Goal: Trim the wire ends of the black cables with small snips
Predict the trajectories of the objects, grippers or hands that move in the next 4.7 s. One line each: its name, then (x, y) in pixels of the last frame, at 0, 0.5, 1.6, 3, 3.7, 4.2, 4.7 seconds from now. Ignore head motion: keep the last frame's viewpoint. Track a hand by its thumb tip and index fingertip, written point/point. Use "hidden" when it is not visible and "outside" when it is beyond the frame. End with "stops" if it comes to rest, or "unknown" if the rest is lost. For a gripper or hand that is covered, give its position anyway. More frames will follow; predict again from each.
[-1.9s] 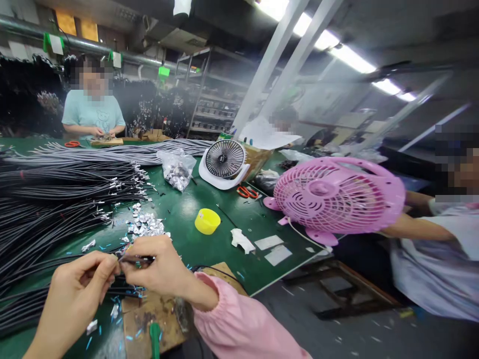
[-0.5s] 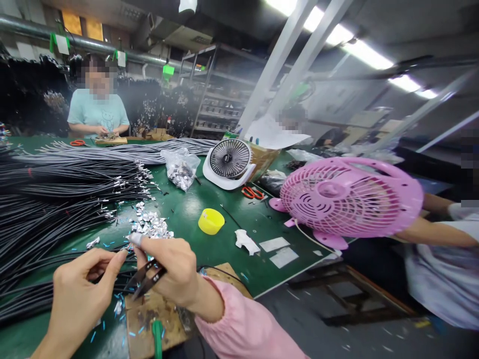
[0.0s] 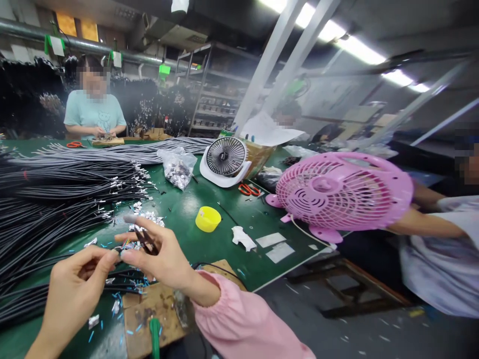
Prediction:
small black snips: (147, 240) (154, 228) (129, 213) (141, 244) (145, 243) (151, 259) (151, 245)
black cable: hidden hidden (15, 232) (30, 272) (33, 273) (30, 283) (31, 284)
left hand: (123, 250)/(116, 271) (125, 251)/(117, 269) (31, 230)/(34, 232) (105, 241)/(108, 242) (115, 238)/(90, 278) (124, 244)/(94, 279) (124, 248)/(113, 277)
right hand: (115, 257)/(119, 222) (116, 262)/(123, 238) (107, 212)/(113, 234) (118, 237)/(115, 257) (112, 250)/(114, 246) (120, 254)/(114, 261) (118, 242)/(119, 248)

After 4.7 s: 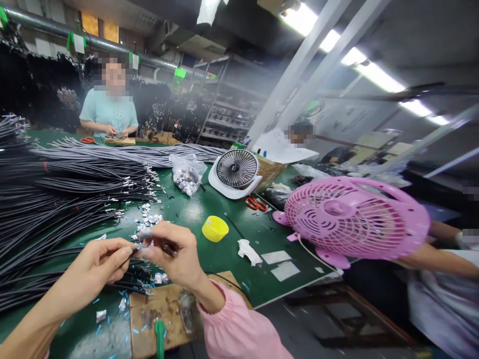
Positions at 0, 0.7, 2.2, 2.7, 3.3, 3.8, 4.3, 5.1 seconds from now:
small black snips: (166, 246) (166, 243) (156, 242) (165, 230) (158, 243) (158, 249) (160, 249) (167, 236)
black cable: (56, 269) (62, 272) (64, 262) (65, 266) (53, 268) (46, 268) (51, 267) (62, 268)
left hand: (146, 246)/(127, 273) (144, 241)/(137, 273) (131, 242)/(133, 251) (143, 252)/(130, 271) (125, 244)/(131, 242) (122, 247)/(130, 239) (135, 241)/(125, 258) (141, 247)/(134, 271)
right hand: (135, 240)/(135, 245) (134, 240)/(132, 241) (142, 239)/(140, 247) (137, 247)/(142, 252) (133, 245)/(131, 236) (139, 241)/(134, 267) (138, 244)/(131, 254) (137, 246)/(149, 262)

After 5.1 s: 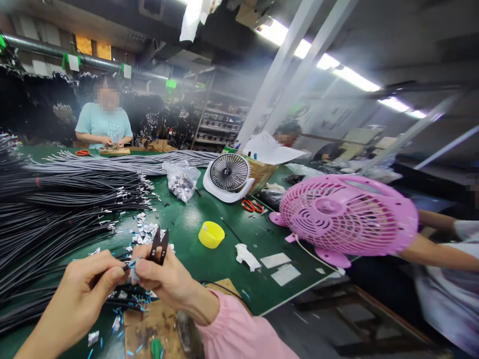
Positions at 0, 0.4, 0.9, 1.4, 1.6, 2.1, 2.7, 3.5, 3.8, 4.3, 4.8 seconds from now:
small black snips: (159, 248) (163, 240) (157, 251) (159, 262) (149, 262) (158, 258) (150, 268) (153, 267) (154, 267) (151, 267) (160, 278)
black cable: (49, 289) (51, 291) (48, 289) (50, 292) (53, 291) (57, 282) (29, 298) (38, 292) (40, 295) (47, 292) (55, 292)
left hand: (130, 262)/(126, 287) (131, 265)/(119, 287) (124, 269)/(120, 280) (117, 261)/(121, 266) (119, 268)/(129, 273) (141, 271)/(127, 300) (105, 270)/(107, 274) (112, 266)/(113, 271) (114, 263)/(111, 286) (121, 272)/(124, 270) (136, 275)/(126, 292)
right hand: (127, 261)/(142, 277) (141, 243)/(158, 261) (127, 257)/(139, 267) (141, 250)/(137, 256) (131, 257)/(138, 275) (127, 261)/(135, 278) (124, 267)/(119, 273) (126, 263)/(124, 274) (127, 264)/(131, 282) (126, 270)/(133, 280) (132, 269)/(146, 282)

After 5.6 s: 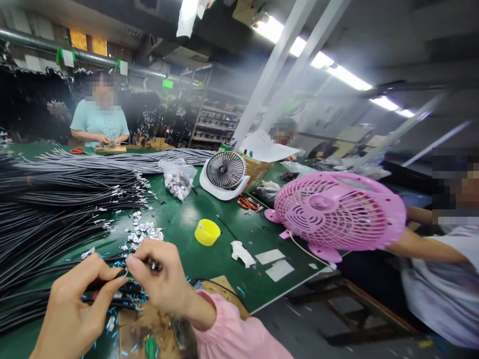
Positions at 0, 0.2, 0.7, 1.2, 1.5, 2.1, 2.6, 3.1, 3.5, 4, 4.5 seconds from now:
small black snips: (153, 264) (180, 239) (165, 257) (153, 251) (149, 254) (152, 257) (147, 255) (148, 249) (152, 262) (153, 262) (145, 257)
black cable: (45, 292) (43, 281) (46, 288) (44, 279) (44, 282) (39, 286) (41, 290) (42, 282) stops
left hand: (123, 273)/(113, 295) (127, 276)/(112, 299) (122, 273)/(113, 295) (122, 273)/(113, 289) (121, 276)/(116, 286) (119, 271)/(115, 280) (121, 274)/(121, 282) (120, 271)/(119, 277) (121, 272)/(118, 285) stops
right hand: (121, 261)/(134, 279) (150, 233)/(151, 253) (144, 233)/(154, 257) (119, 250)/(134, 269) (130, 261)/(139, 275) (132, 264)/(140, 277) (130, 263)/(138, 271) (122, 267)/(137, 278) (127, 263)/(132, 277) (133, 260)/(131, 272) (123, 266)/(130, 277)

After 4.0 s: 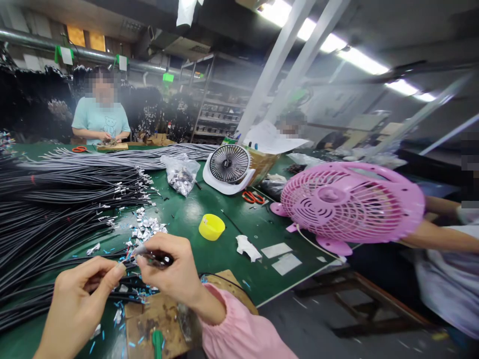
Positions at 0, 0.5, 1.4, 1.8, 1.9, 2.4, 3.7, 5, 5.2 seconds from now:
small black snips: (157, 258) (150, 254) (162, 232) (150, 241) (145, 246) (154, 250) (151, 265) stops
black cable: hidden hidden (39, 267) (34, 257) (43, 263) (45, 283) (49, 287) (35, 292) (38, 293)
left hand: (127, 267)/(124, 281) (129, 266)/(124, 280) (95, 245)/(90, 253) (102, 235)/(99, 236) (115, 237)/(112, 238) (119, 258)/(125, 256) (120, 258)/(124, 268) (113, 256)/(111, 270) (115, 254)/(115, 264)
right hand: (137, 257)/(136, 268) (128, 263)/(135, 274) (143, 223)/(138, 245) (130, 236)/(145, 259) (126, 243)/(140, 263) (131, 247)/(128, 254) (132, 256)/(121, 256) (120, 266)/(126, 281) (125, 261)/(127, 277)

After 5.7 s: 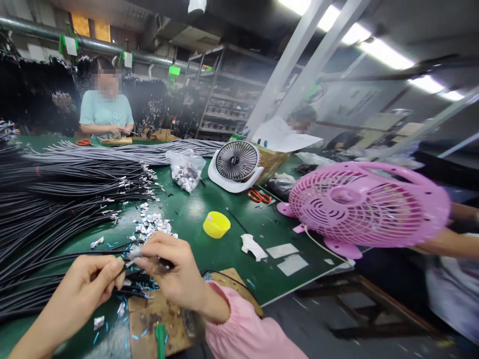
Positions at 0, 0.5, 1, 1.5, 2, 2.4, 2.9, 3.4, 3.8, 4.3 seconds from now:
small black snips: (161, 261) (152, 244) (146, 247) (148, 244) (153, 248) (152, 247) (154, 247) (153, 241) (151, 257) (151, 254)
black cable: (49, 278) (52, 277) (46, 278) (39, 271) (46, 276) (44, 276) (41, 283) (37, 280) (34, 282) (30, 284)
left hand: (137, 255)/(107, 294) (140, 263)/(128, 280) (119, 255)/(128, 268) (118, 250)/(122, 255) (122, 254)/(118, 279) (124, 256)/(124, 262) (121, 256)/(124, 259) (117, 253)/(114, 246) (121, 260)/(115, 249) (117, 256)/(109, 251)
right hand: (134, 259)/(128, 262) (132, 252)/(137, 258) (128, 246)/(135, 252) (125, 243)/(137, 260) (130, 244)/(138, 264) (134, 247)/(139, 261) (132, 250)/(150, 265) (134, 248)/(129, 239) (123, 254)/(124, 280) (126, 249)/(130, 273)

